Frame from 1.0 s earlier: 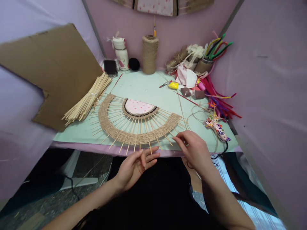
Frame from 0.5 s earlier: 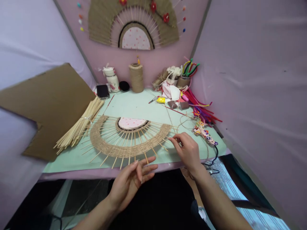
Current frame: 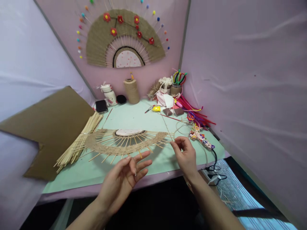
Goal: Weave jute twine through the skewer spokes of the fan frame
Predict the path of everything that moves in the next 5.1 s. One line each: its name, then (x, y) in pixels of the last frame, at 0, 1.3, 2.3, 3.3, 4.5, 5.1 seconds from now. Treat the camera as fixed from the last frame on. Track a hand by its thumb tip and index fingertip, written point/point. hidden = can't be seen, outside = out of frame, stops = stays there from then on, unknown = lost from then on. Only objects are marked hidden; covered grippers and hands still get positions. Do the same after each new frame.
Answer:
half-woven skewer fan frame: (127, 139) (128, 143) (141, 126) (136, 114) (133, 117) (133, 118)
loose jute twine strand: (169, 130) (171, 133) (168, 123) (176, 126) (177, 128) (176, 129)
left hand: (132, 156)/(133, 174) (127, 166)/(124, 189) (143, 102)/(143, 104) (148, 106)/(148, 95) (164, 136)/(166, 123) (163, 134)/(164, 131)
right hand: (172, 141)/(175, 141) (174, 142)/(173, 144) (170, 128)/(168, 126) (167, 131)/(164, 130) (169, 135)/(168, 136) (169, 137)/(167, 136)

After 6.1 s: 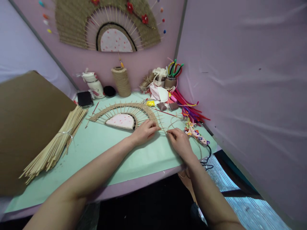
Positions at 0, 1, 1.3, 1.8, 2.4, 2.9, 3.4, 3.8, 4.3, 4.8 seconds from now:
loose jute twine strand: (171, 125) (172, 138) (171, 138) (171, 137) (171, 130) (169, 129) (170, 130) (168, 131) (174, 138) (173, 139)
left hand: (155, 130)/(161, 129) (153, 138)/(157, 138) (152, 139)/(156, 140) (153, 139)/(156, 137) (146, 136)/(146, 137) (146, 137)/(146, 139) (146, 137)/(146, 139) (146, 139)/(149, 137) (151, 138)/(151, 137) (152, 140)/(156, 138)
right hand: (169, 133)/(166, 134) (156, 146)/(153, 146) (157, 147)/(154, 147) (155, 149)/(154, 147) (156, 139)/(156, 140) (155, 138)/(155, 140) (155, 138)/(154, 139) (157, 143)/(161, 138) (155, 145)/(156, 147) (157, 147)/(155, 147)

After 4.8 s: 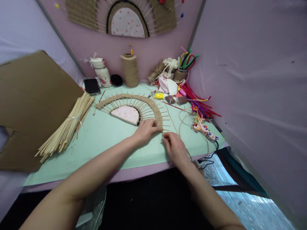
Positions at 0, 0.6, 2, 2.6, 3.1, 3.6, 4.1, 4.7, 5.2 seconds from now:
loose jute twine strand: (179, 132) (177, 121) (180, 130) (176, 128) (179, 136) (175, 144) (173, 149) (171, 149) (169, 148)
floral patterned hot glue gun: (205, 130) (205, 130) (205, 130) (205, 130) (205, 130) (202, 126) (200, 134) (176, 134) (173, 133)
left hand: (159, 131)/(163, 130) (159, 135)/(161, 134) (161, 132)/(160, 133) (160, 132)/(160, 133) (161, 131)/(160, 133) (160, 133)/(160, 134) (159, 137)/(159, 139) (160, 139)/(159, 140) (160, 140)/(160, 141)
right hand: (164, 138)/(163, 138) (169, 130)/(168, 127) (192, 121)/(192, 123) (184, 99)/(188, 101) (239, 177)/(229, 169) (198, 132)/(202, 125) (199, 141)/(196, 142) (175, 137)/(180, 146) (171, 136)/(177, 146)

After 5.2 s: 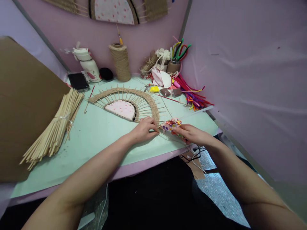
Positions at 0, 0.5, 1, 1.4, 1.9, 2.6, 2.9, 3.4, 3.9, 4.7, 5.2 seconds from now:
loose jute twine strand: (168, 139) (168, 140) (168, 139) (169, 140) (169, 140) (170, 140) (172, 138) (169, 136) (167, 134) (167, 132) (167, 130)
floral patterned hot glue gun: (172, 125) (172, 125) (171, 124) (171, 124) (171, 124) (191, 115) (192, 119) (194, 123) stops
left hand: (159, 132)/(159, 134) (159, 132)/(159, 134) (159, 132)/(159, 134) (159, 132)/(159, 134) (159, 133)/(159, 134) (159, 132)/(158, 134) (158, 128)/(158, 129) (159, 125)/(159, 126) (158, 128)/(159, 127) (155, 125)/(158, 124) (154, 126)/(156, 124)
right hand: (171, 127)/(176, 137) (171, 127)/(175, 136) (170, 127)/(175, 136) (170, 127)/(176, 137) (170, 127)/(175, 137) (186, 122)/(190, 127) (196, 124)/(196, 118) (162, 125)/(160, 121) (164, 122)/(162, 125) (163, 121)/(162, 123) (164, 119)/(164, 121)

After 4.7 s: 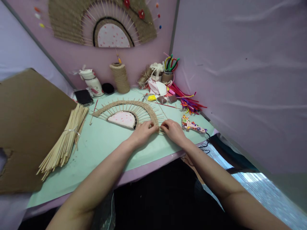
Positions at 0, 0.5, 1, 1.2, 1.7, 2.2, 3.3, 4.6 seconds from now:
half-woven skewer fan frame: (125, 112) (124, 112) (123, 112) (123, 113) (122, 111) (109, 106) (85, 81) (92, 79)
loose jute twine strand: (167, 136) (166, 134) (167, 133) (167, 133) (167, 126) (158, 114) (156, 133) (182, 127)
left hand: (155, 131)/(157, 129) (154, 131)/(156, 129) (155, 131)/(159, 129) (155, 130)/(159, 128) (150, 125)/(156, 125) (137, 116)/(142, 112) (49, 15)/(54, 20) (76, 21)/(81, 35)
right hand: (162, 126)/(162, 128) (162, 124)/(163, 126) (162, 124)/(163, 126) (161, 123)/(163, 125) (160, 116)/(161, 119) (159, 114)/(159, 115) (93, 32)/(95, 42) outside/(118, 16)

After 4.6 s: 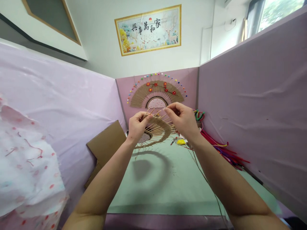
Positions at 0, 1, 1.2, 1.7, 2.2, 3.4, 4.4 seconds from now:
half-woven skewer fan frame: (152, 132) (161, 126) (159, 126) (157, 126) (158, 126) (155, 126) (155, 126)
loose jute twine strand: (199, 166) (190, 163) (189, 159) (195, 161) (198, 158) (192, 164) (186, 164)
left hand: (152, 115)/(151, 117) (148, 94)/(147, 93) (147, 98)/(146, 96) (142, 97)/(141, 97) (145, 97)/(143, 98) (135, 99)/(140, 98) (130, 101)/(135, 100)
right hand: (166, 109)/(166, 113) (168, 105)/(169, 111) (164, 106)/(165, 112) (164, 99)/(165, 101) (165, 85)/(165, 87) (162, 104)/(164, 107) (167, 107)/(166, 109)

